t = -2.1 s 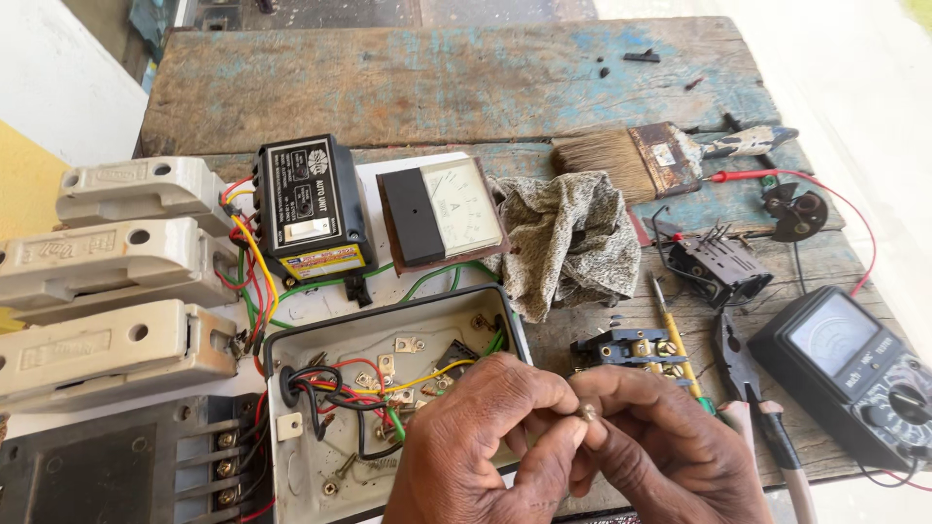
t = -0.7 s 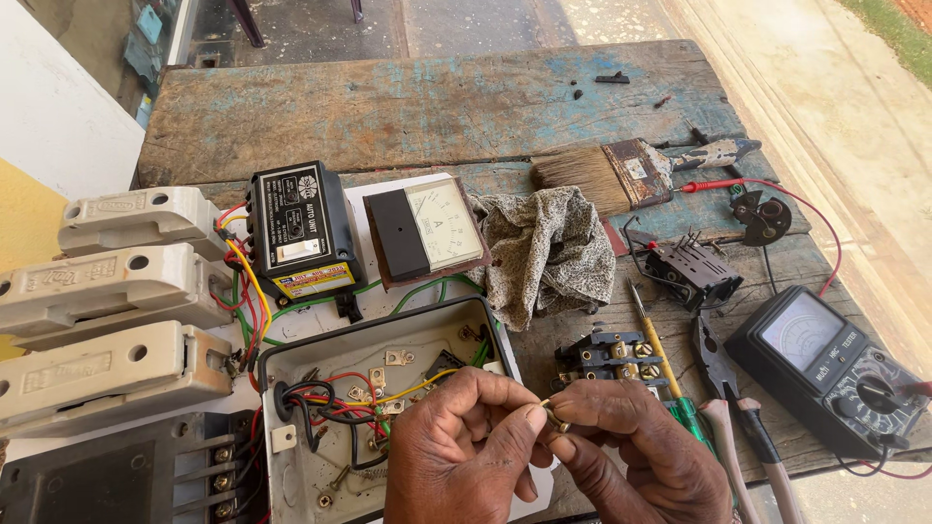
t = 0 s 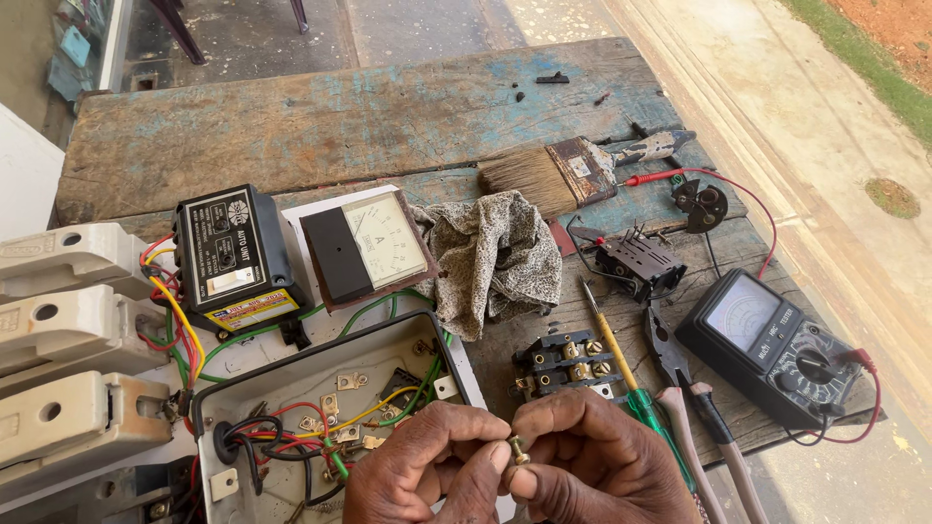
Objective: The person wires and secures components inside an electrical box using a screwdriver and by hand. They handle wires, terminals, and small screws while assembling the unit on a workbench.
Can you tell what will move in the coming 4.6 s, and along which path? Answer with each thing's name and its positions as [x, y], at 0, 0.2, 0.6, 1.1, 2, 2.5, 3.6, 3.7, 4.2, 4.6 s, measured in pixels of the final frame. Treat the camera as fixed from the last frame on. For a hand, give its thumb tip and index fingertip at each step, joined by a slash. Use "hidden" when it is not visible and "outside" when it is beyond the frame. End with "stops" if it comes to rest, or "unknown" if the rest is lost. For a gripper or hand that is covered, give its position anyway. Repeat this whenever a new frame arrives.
brass terminal screw with washer: [518, 450] [524, 455] [545, 480] [559, 470] [672, 375] [635, 380] [606, 383] stops
left hand: [494, 449]/[499, 432] [496, 452]/[505, 442] [535, 493]/[521, 469] [539, 475]/[528, 462] [591, 448]/[584, 399] [603, 449]/[581, 374] [604, 443]/[578, 366] stops
right hand: [522, 471]/[519, 429] [534, 476]/[529, 436] [564, 494]/[541, 461] [585, 484]/[550, 457] [698, 368]/[667, 360] [655, 373]/[638, 371] [615, 379]/[622, 383] [618, 382]/[619, 375] [617, 383]/[618, 371] [604, 383]/[619, 378]

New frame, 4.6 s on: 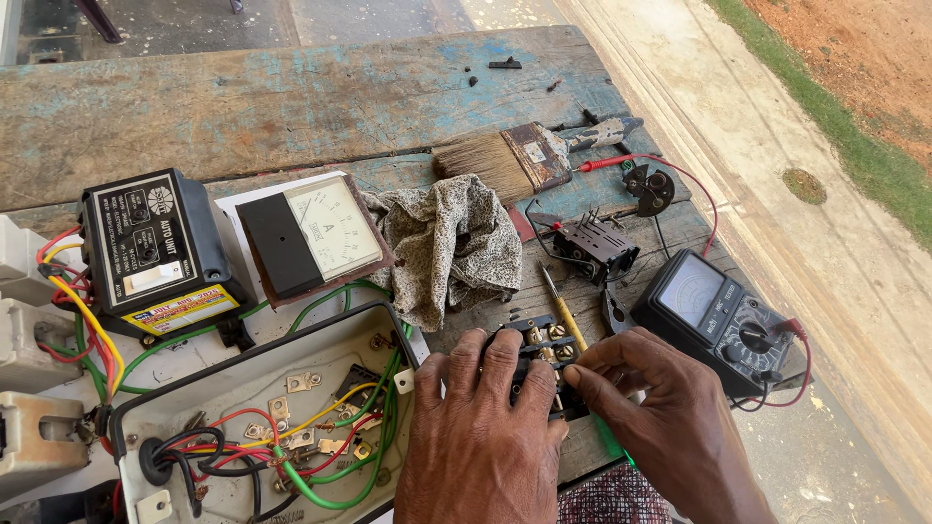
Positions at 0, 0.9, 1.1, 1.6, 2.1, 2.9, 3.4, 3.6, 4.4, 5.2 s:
left hand: [568, 438]/[541, 355] [570, 438]/[541, 359] [571, 436]/[542, 358] [577, 437]/[546, 353] [570, 440]/[543, 353] [570, 437]/[537, 359] [570, 438]/[541, 363] [566, 442]/[541, 363] [256, 523]/[238, 451] outside
right hand: [569, 374]/[583, 368] [583, 378]/[579, 362] [578, 375]/[582, 361] [577, 378]/[588, 358] [576, 377]/[587, 369] [577, 378]/[586, 366] [580, 378]/[602, 383] [579, 380]/[595, 373] [350, 440]/[362, 412] [258, 473]/[251, 456]

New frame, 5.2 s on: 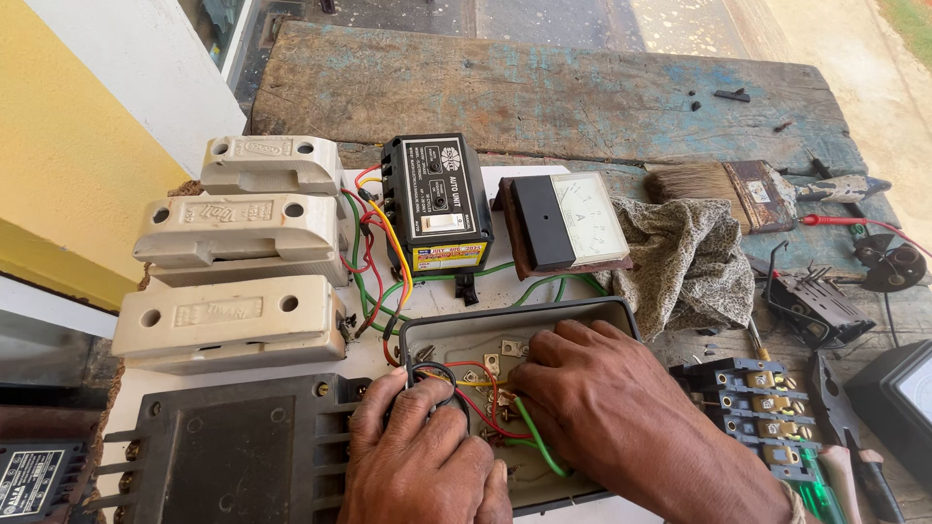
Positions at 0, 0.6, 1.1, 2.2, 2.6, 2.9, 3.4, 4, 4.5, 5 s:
small flat metal contact plate: hidden hidden [604, 372] [817, 449] [805, 439] [806, 438] [817, 436] stops
left hand: [495, 472]/[475, 461] [499, 473]/[475, 463] [497, 472]/[480, 459] [802, 487]/[784, 360] [779, 484]/[758, 365] [782, 485]/[763, 366] [790, 487]/[766, 365] [525, 441]/[513, 405] [444, 442]/[456, 411] [451, 431]/[457, 396]
right hand: [530, 412]/[520, 396] [529, 406]/[541, 391] [612, 399]/[626, 381] [848, 449]/[839, 406] [820, 435]/[843, 362] [822, 440]/[848, 359] [847, 429]/[857, 379] [737, 414]/[735, 380] [583, 331]/[570, 302] [516, 359]/[506, 335]

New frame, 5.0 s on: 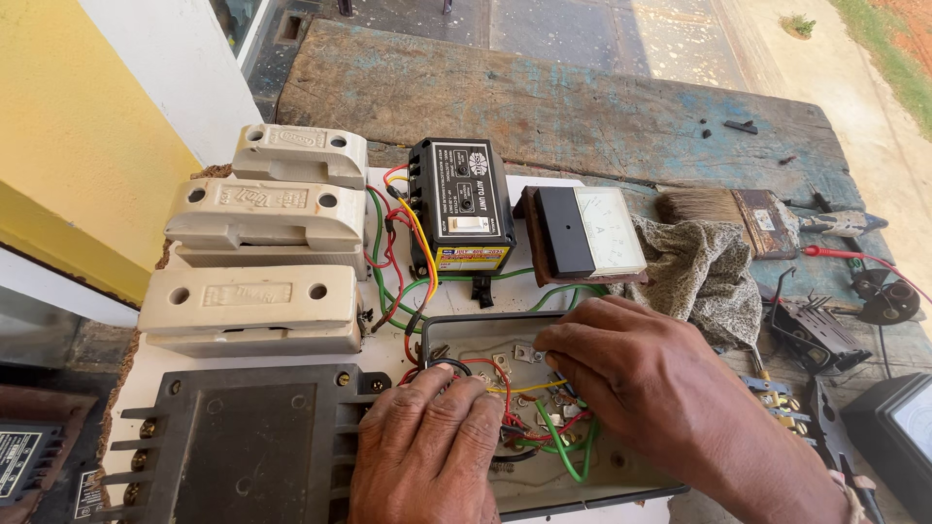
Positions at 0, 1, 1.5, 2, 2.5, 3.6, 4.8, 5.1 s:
brass terminal screw with washer: hidden hidden [559, 345] [683, 448] [741, 462] outside [818, 457] [816, 455]
left hand: [483, 438]/[489, 402] [494, 442]/[483, 451] [484, 454]/[494, 392] [672, 468]/[661, 434] [732, 465]/[750, 439] [850, 516]/[863, 482] [854, 495]/[837, 380] [856, 494]/[833, 380]
right hand: [556, 368]/[545, 344] [533, 421]/[524, 408] [585, 366]/[585, 351] [721, 486]/[708, 456] [756, 481]/[753, 403] outside/[805, 522] [835, 455]/[824, 472] [839, 455]/[830, 457]

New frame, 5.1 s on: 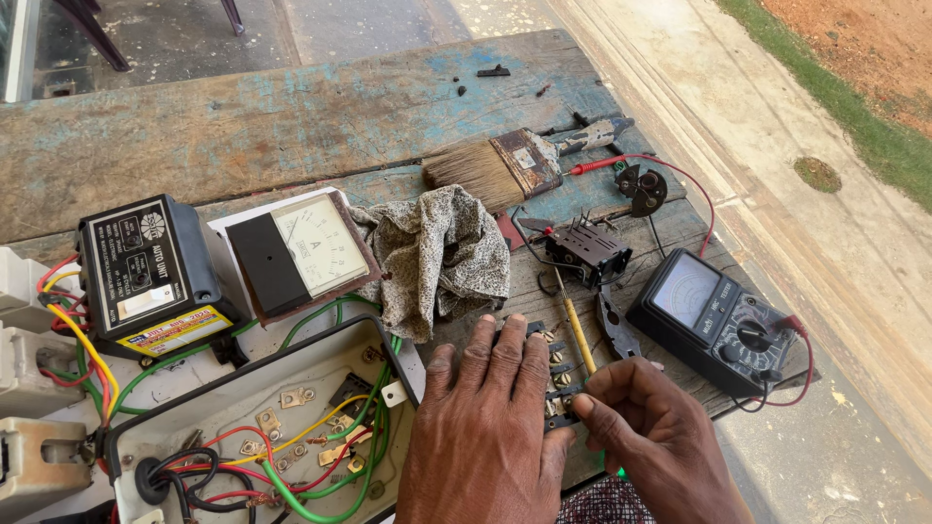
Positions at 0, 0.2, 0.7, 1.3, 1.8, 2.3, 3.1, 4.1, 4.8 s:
right hand: [583, 395]/[587, 395] [583, 408]/[581, 394] [570, 401]/[587, 404] [570, 403]/[586, 401] [569, 409]/[583, 388] [570, 410]/[585, 395] [569, 399]/[595, 404] [572, 409]/[598, 419] [576, 396]/[606, 418]

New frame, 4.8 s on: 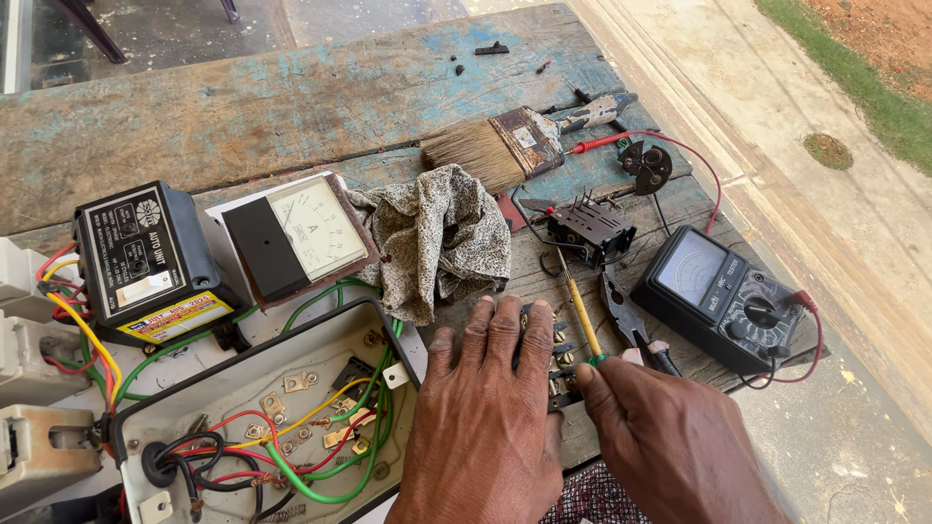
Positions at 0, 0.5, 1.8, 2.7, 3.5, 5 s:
black contactor block with brass terminals: [549, 360] [554, 357] [564, 384] [570, 374] [567, 380] [467, 422]
left hand: [559, 420]/[532, 300] [566, 414]/[548, 278] [541, 430]/[544, 303] [549, 447]/[521, 321] [568, 442]/[528, 306] outside/[217, 517]
right hand: [580, 374]/[610, 396] [592, 428]/[590, 390] [571, 445]/[602, 376] [610, 344]/[599, 335] [600, 436]/[579, 320] [238, 424]/[259, 408]

